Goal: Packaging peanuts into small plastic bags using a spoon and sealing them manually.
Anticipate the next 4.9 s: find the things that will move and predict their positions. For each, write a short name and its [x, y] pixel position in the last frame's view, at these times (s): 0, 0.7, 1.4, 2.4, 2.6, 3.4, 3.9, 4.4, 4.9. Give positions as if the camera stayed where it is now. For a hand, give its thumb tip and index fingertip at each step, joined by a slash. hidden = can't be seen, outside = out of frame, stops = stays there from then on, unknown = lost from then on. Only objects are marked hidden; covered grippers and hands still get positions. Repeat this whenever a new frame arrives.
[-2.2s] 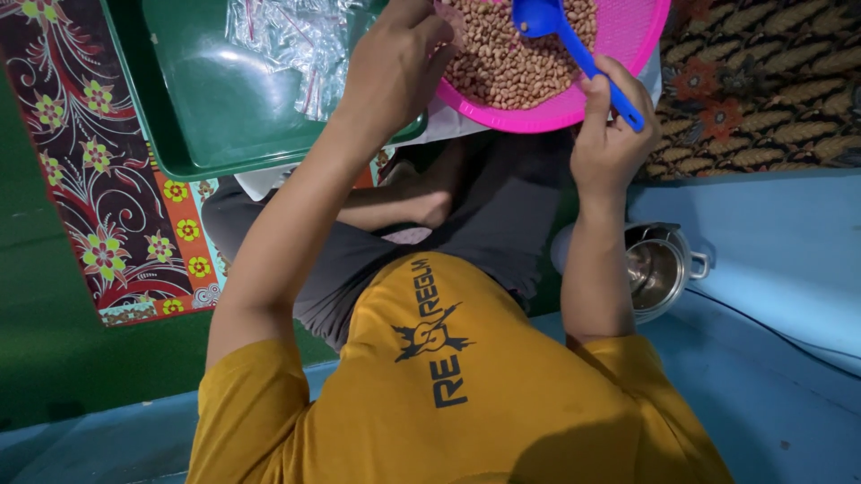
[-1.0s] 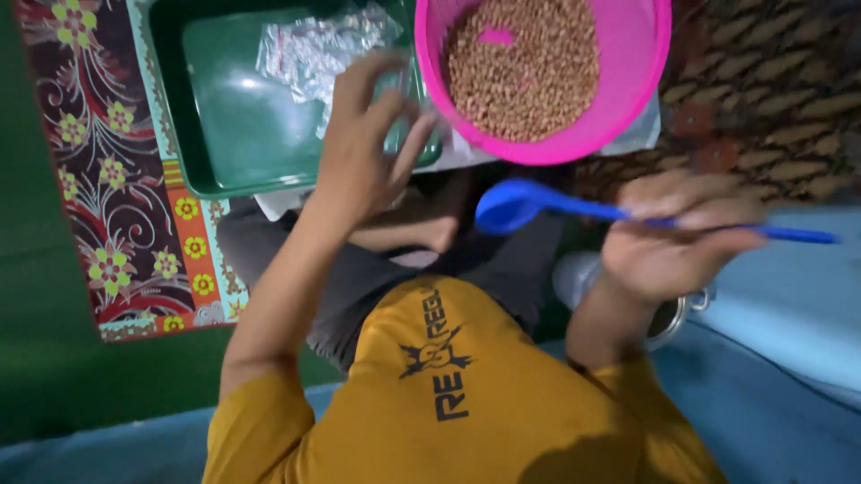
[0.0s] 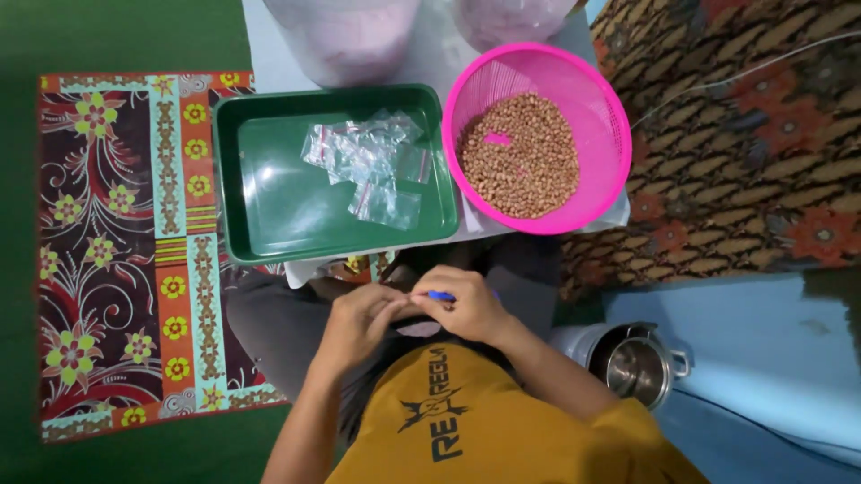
blue plastic spoon: [447, 296] [761, 248] [572, 291] [537, 299] [545, 291] [437, 281] [449, 282] [461, 286] [459, 299]
small clear zip bag: [323, 145] [323, 145] [323, 145] [333, 142] [331, 145] [371, 242] [406, 282] [415, 270] [415, 313]
left hand: [402, 304]/[406, 302] [359, 313]/[346, 299] [371, 312]/[360, 302] [333, 161]/[331, 158] [324, 161]/[324, 156] [379, 265]/[377, 262] [423, 294]/[410, 292] [408, 293]/[412, 290] [417, 322]/[405, 318]
right hand: [414, 299]/[416, 299] outside/[859, 308] [516, 280]/[533, 300] [509, 274]/[515, 297] [516, 270]/[518, 289] [407, 296]/[409, 286] [413, 295]/[417, 291] [424, 290]/[431, 294] [433, 302]/[430, 299]

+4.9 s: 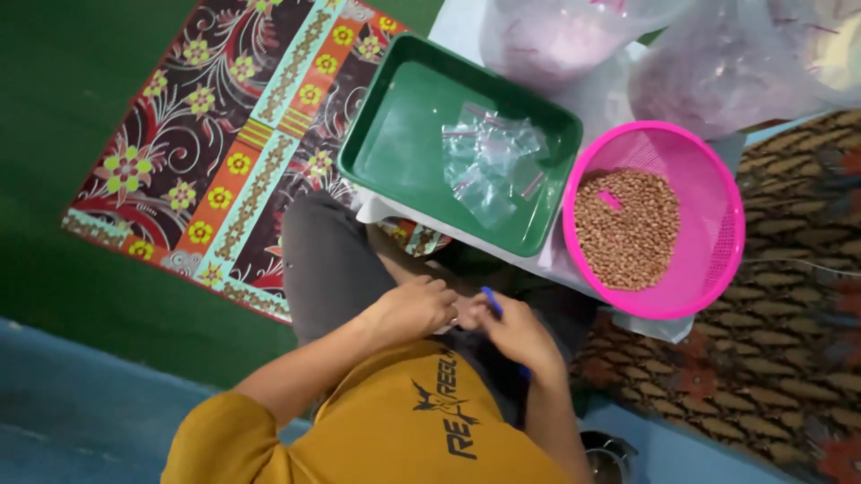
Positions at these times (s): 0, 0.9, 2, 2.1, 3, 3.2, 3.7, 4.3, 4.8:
blue plastic spoon: [503, 323] [660, 233] [708, 267] [713, 268] [714, 269] [709, 269] [685, 260] [659, 250] [682, 258]
small clear zip bag: [459, 313] [442, 290] [579, 201] [591, 200] [590, 215] stops
left hand: [454, 322]/[445, 313] [437, 300]/[448, 285] [587, 219]/[597, 207] [600, 220]/[605, 209] [598, 231]/[596, 224] [597, 231]/[596, 224] [598, 227]/[607, 200] [597, 224]/[614, 203] [592, 225]/[605, 200]
right hand: [479, 312]/[474, 308] [654, 261]/[662, 244] [735, 313]/[726, 293] [736, 314]/[729, 294] [732, 312]/[727, 294] [734, 314]/[726, 295] [689, 315]/[698, 302] [662, 280]/[669, 268] [706, 307]/[702, 288]

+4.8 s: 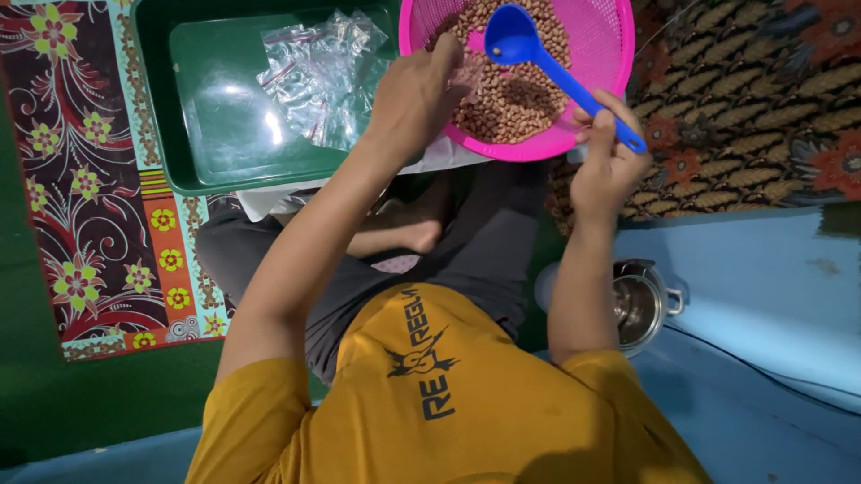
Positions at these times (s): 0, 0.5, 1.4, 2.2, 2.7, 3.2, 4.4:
blue plastic spoon: [558, 74] [569, 96] [400, 232] [416, 246] [456, 244] outside [480, 255]
small clear zip bag: [467, 75] [466, 81] [358, 245] [367, 249] [408, 206] hidden hidden
left hand: [460, 91]/[451, 57] [468, 96]/[466, 66] [355, 259]/[343, 223] [364, 258]/[365, 259] [353, 260]/[349, 236] [346, 270]/[349, 250] [329, 141]/[327, 143]
right hand: [604, 115]/[597, 94] [633, 184]/[621, 155] [370, 253]/[370, 245] [372, 251]/[374, 248] [440, 186]/[445, 198] outside [418, 273]/[425, 260]

